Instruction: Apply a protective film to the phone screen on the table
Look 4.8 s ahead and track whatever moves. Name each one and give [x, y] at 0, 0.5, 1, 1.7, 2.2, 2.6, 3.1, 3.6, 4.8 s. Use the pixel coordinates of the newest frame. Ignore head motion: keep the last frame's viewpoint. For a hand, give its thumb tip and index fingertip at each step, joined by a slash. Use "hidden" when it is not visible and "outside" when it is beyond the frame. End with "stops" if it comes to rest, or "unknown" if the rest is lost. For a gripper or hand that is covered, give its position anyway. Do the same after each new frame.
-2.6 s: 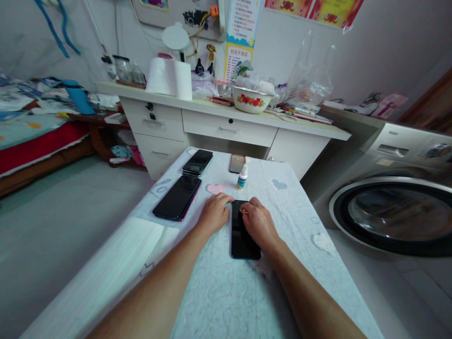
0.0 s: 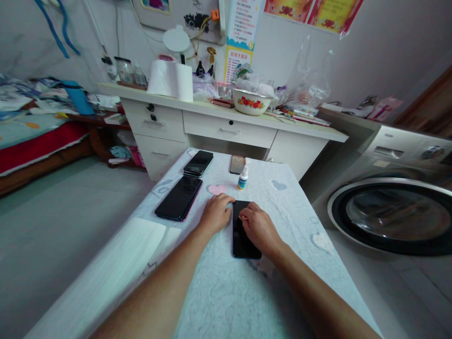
small folded cleaning wipe: [241, 218] [237, 223] [243, 218] [254, 212] [246, 216] [239, 220] [249, 214] [255, 212] [239, 227]
right hand: [246, 218]/[239, 220] [241, 223]/[236, 228] [248, 217]/[241, 220] [257, 212]/[252, 213] [250, 215]/[244, 218] [243, 220]/[237, 224] [253, 212]/[247, 215] [258, 210]/[253, 212] [244, 227]/[237, 230]

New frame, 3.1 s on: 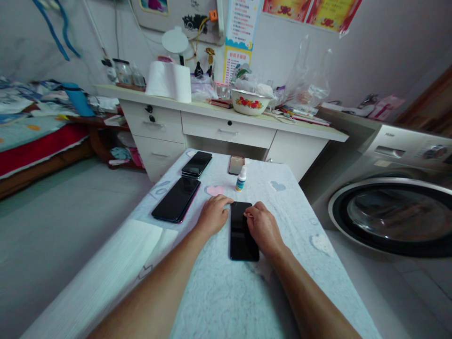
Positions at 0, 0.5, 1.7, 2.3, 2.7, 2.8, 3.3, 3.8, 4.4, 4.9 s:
small folded cleaning wipe: [246, 216] [252, 213] [236, 229] [234, 231] [245, 220] [249, 219] [251, 219] [240, 227] [232, 233] [247, 224]
right hand: [250, 214]/[245, 216] [255, 212]/[250, 213] [241, 229]/[233, 232] [239, 231]/[232, 236] [251, 221]/[243, 222] [252, 218]/[246, 220] [254, 218]/[250, 220] [244, 228]/[238, 230] [237, 233]/[232, 238] [251, 224]/[245, 226]

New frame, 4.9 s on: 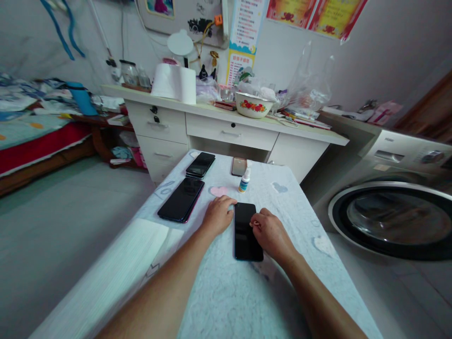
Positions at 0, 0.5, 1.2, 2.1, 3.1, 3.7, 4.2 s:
small folded cleaning wipe: [252, 225] [258, 224] [242, 234] [256, 230] [241, 237] [246, 236] [260, 232]
right hand: [257, 225]/[250, 227] [260, 223]/[256, 226] [248, 234]/[241, 238] [262, 232]/[255, 232] [246, 238]/[240, 243] [253, 238]/[245, 240] [265, 233]/[260, 235]

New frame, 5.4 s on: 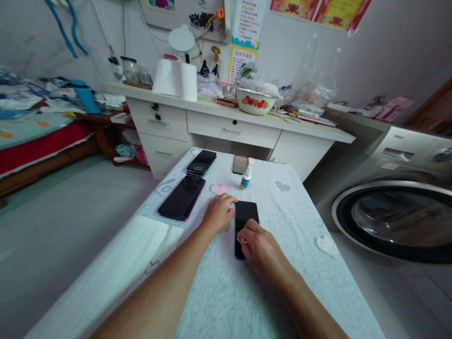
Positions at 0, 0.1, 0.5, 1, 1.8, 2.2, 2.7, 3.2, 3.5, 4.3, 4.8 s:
small folded cleaning wipe: [240, 241] [237, 242] [245, 240] [260, 235] [241, 246] [237, 247] [257, 243] [260, 243] [253, 246] [238, 252] [259, 250]
right hand: [245, 241]/[241, 247] [243, 243]/[238, 249] [251, 242]/[244, 245] [267, 236]/[260, 239] [247, 246]/[242, 252] [246, 248]/[239, 255] [264, 243]/[256, 247] [266, 243]/[260, 247] [261, 247]/[255, 253] [247, 251]/[240, 258] [267, 249]/[261, 256]

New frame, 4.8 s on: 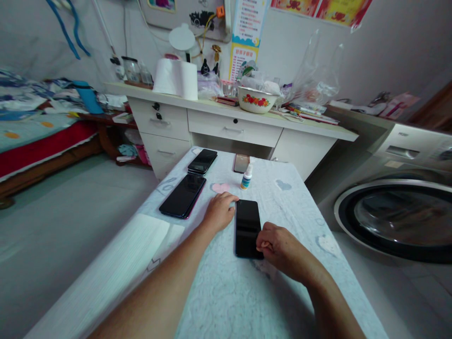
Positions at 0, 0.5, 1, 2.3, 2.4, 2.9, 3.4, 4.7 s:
small folded cleaning wipe: [259, 248] [261, 249] [248, 250] [261, 253] [263, 253] [262, 253] [254, 254] [249, 257]
right hand: [268, 248]/[262, 254] [270, 248]/[267, 256] [257, 249]/[252, 258] [270, 253]/[264, 261] [272, 253]/[266, 261] [270, 253]/[268, 262] [262, 255]/[260, 264] [258, 260]/[252, 268]

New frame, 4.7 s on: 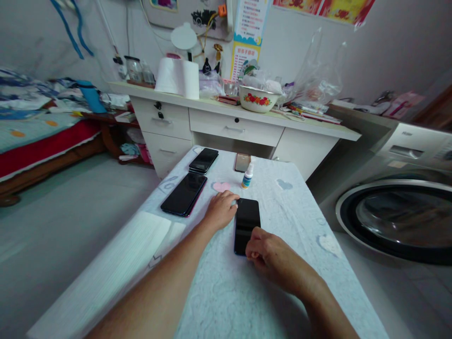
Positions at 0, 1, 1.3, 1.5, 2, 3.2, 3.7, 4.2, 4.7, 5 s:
small folded cleaning wipe: [249, 255] [262, 248] [261, 239] [260, 232] [258, 223] [259, 231] [257, 212] [257, 203] [257, 206] [257, 209]
right hand: [258, 258]/[252, 266] [270, 249]/[265, 255] [267, 238]/[262, 242] [266, 231]/[260, 234] [262, 223]/[257, 225] [264, 233]/[260, 237] [260, 211]/[257, 212] [260, 203]/[257, 204] [260, 206]/[256, 207] [261, 209]/[256, 209]

